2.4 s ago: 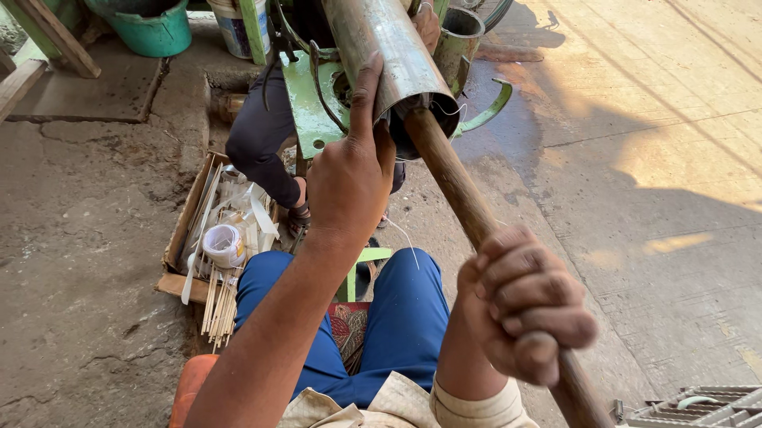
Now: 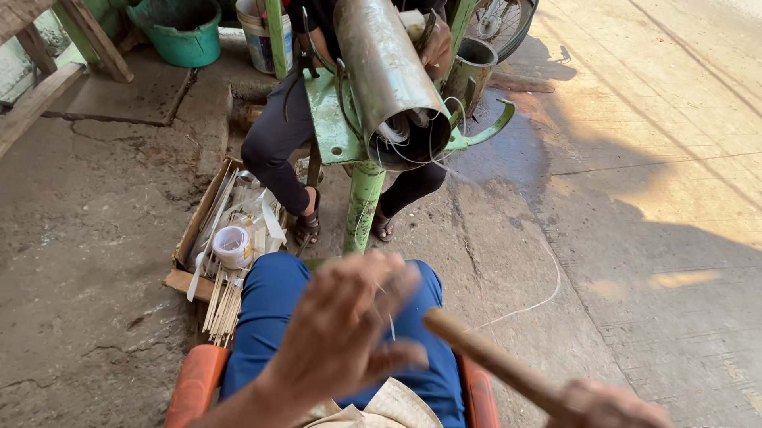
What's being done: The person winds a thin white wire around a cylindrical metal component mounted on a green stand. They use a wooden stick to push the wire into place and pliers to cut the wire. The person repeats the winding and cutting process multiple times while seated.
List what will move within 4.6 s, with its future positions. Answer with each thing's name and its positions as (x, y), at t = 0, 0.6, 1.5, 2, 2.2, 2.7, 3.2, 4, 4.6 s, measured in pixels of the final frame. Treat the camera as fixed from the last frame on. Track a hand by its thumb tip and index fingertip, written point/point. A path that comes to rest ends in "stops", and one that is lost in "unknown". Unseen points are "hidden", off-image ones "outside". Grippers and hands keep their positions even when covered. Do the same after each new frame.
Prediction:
metal cylinder (motor stator): (391, 77) (391, 77) (383, 61) (386, 64) (392, 67) (393, 50) (378, 68) (363, 65) (398, 73)
green swivel cradle: (337, 119) (337, 119) (337, 119) (337, 119) (337, 119) (363, 125) (374, 135) (373, 130) (322, 84)
wooden stick: (524, 380) (4, 290) hidden hidden hidden hidden hidden hidden hidden
left hand: (417, 356)/(405, 274) (85, 383)/(88, 401) (344, 179)/(380, 141) (354, 156)/(368, 137) (359, 155)/(371, 137) (439, 138)/(444, 124) (504, 212)/(517, 207) (290, 46)/outside (390, 127)/(410, 96)
right hand: outside (356, 397)/(367, 358) (381, 179)/(400, 127) (391, 170)/(391, 130) (397, 186)/(411, 135) (439, 303)/(443, 289) (429, 297)/(435, 280) (414, 312)/(411, 300) (396, 206)/(404, 166)

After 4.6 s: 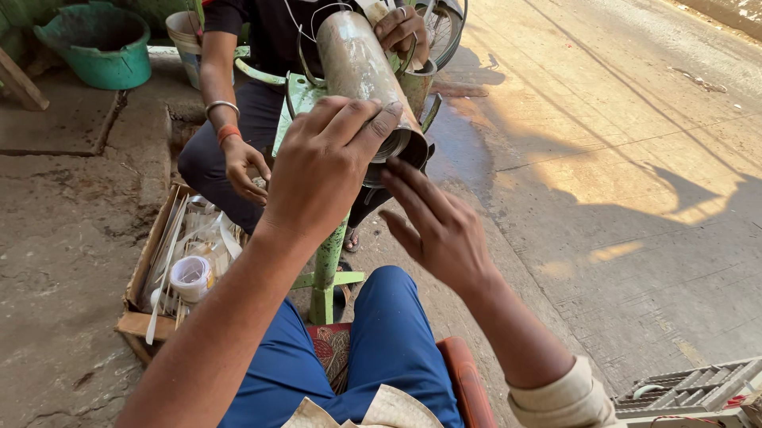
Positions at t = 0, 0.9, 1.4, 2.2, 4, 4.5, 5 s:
metal cylinder (motor stator): (369, 89) (370, 88) (371, 82) (383, 77) (379, 107) stops
green swivel cradle: (304, 105) (309, 120) stops
left hand: (372, 140)/(389, 111) (349, 160)/(340, 145) (353, 169)/(365, 133) (384, 105)/(387, 83) (192, 368)/(175, 358) (144, 364)/(128, 349) (214, 277)/(224, 289)
right hand: (384, 215)/(389, 177) (383, 156)/(378, 150) (384, 154)/(378, 148) (368, 165)/(370, 131) (441, 324)/(461, 305) (426, 329)/(444, 308) (413, 330)/(420, 311)

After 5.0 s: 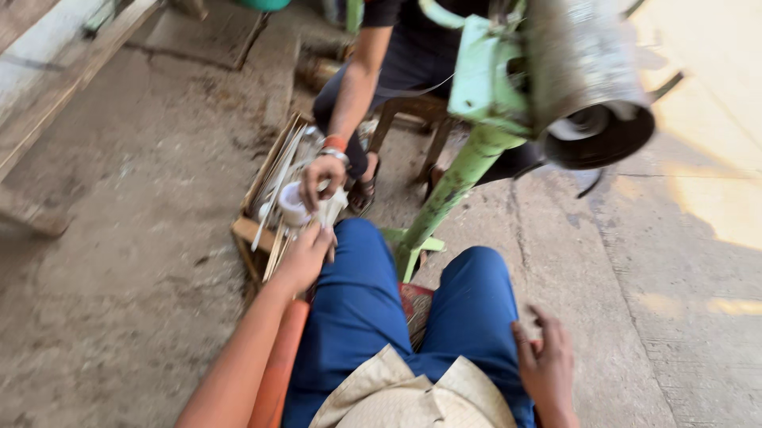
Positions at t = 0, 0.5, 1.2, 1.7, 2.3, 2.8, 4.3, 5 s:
metal cylinder (motor stator): (586, 77) (586, 77) (586, 77) (586, 77) (586, 77) (586, 77) (570, 47) (568, 45)
thin white wire: hidden (447, 345) (550, 293) (528, 250) (530, 260) (536, 269) (520, 172) (536, 159)
left hand: (343, 213)/(346, 226) (377, 308)/(394, 338) (533, 301)/(529, 290) (531, 252)/(535, 236) (525, 268)/(530, 248) (532, 279)/(537, 233) (511, 249)/(513, 226) (522, 198)/(529, 179)
right hand: (513, 323)/(523, 305) (524, 306)/(490, 292) (568, 300)/(576, 285) (538, 262)/(551, 252) (522, 286)/(538, 272) (592, 252)/(608, 246) (591, 109)/(606, 80) (586, 95)/(639, 24)

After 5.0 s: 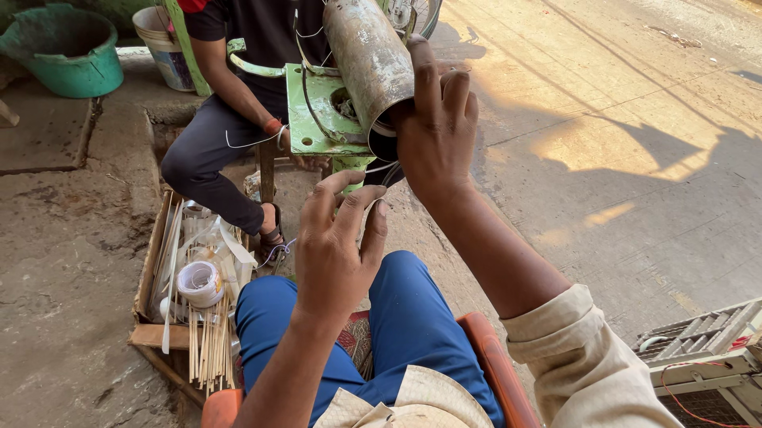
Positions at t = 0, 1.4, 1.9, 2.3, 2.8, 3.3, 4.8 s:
thin white wire: (381, 169) (400, 175) (392, 166) (373, 281) (364, 161) (364, 167) (369, 173)
left hand: (381, 206)/(379, 189) (380, 160)/(382, 158) (410, 230)/(390, 222) (389, 190)/(373, 189) (356, 189)/(363, 178) (362, 207)/(364, 178) (361, 211)/(369, 192)
right hand: (403, 104)/(409, 43) (411, 145)/(408, 132) (408, 222)/(404, 206) (406, 374)/(401, 373) (467, 195)/(474, 181) (417, 133)/(424, 131) (385, 125)/(393, 108)

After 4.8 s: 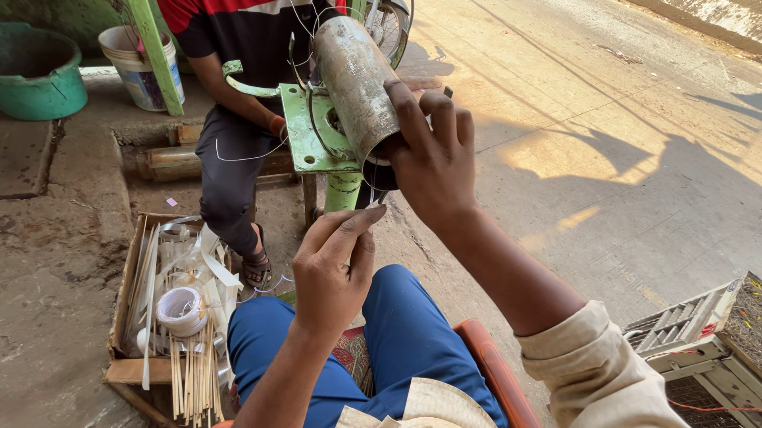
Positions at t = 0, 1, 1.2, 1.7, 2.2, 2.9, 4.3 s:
metal cylinder (motor stator): (361, 95) (361, 96) (358, 96) (371, 86) (395, 80) (439, 92) (392, 94)
thin white wire: (374, 190) (370, 198) (365, 192) hidden hidden (405, 207) (397, 268)
left hand: (369, 227)/(377, 208) (367, 232)/(379, 212) (363, 228)/(373, 204) (382, 183)/(377, 183) (374, 182)/(373, 183) (418, 198)/(403, 203) (392, 180)/(375, 169)
right hand: (385, 143)/(393, 127) (393, 142)/(397, 73) (392, 144)/(395, 65) (382, 156)/(379, 131) (390, 149)/(385, 129) (396, 275)/(363, 277) (407, 385)/(413, 379)

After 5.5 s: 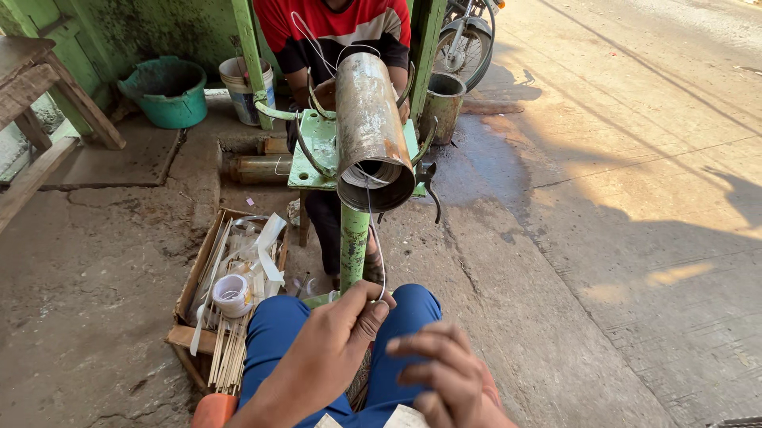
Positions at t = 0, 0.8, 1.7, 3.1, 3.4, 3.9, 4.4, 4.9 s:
thin white wire: (379, 250) (375, 201) (354, 218) (379, 228) (356, 215) (361, 215) stops
black pliers: (430, 187) (430, 187) (430, 187) (430, 187) (430, 187) (434, 179) (443, 232) (375, 224)
left hand: (387, 310)/(387, 307) (357, 236)/(349, 240) (358, 232)/(346, 237) (387, 226)/(339, 219) (354, 237)/(332, 237) (345, 242)/(342, 236) (351, 239)/(352, 233) (355, 240)/(352, 227)
right hand: (411, 386)/(399, 365) (389, 186)/(391, 175) (350, 278)/(355, 264) (366, 351)/(373, 334) (435, 201)/(434, 193) (441, 185)/(429, 190) (465, 237)/(434, 245) (400, 228)/(376, 242)

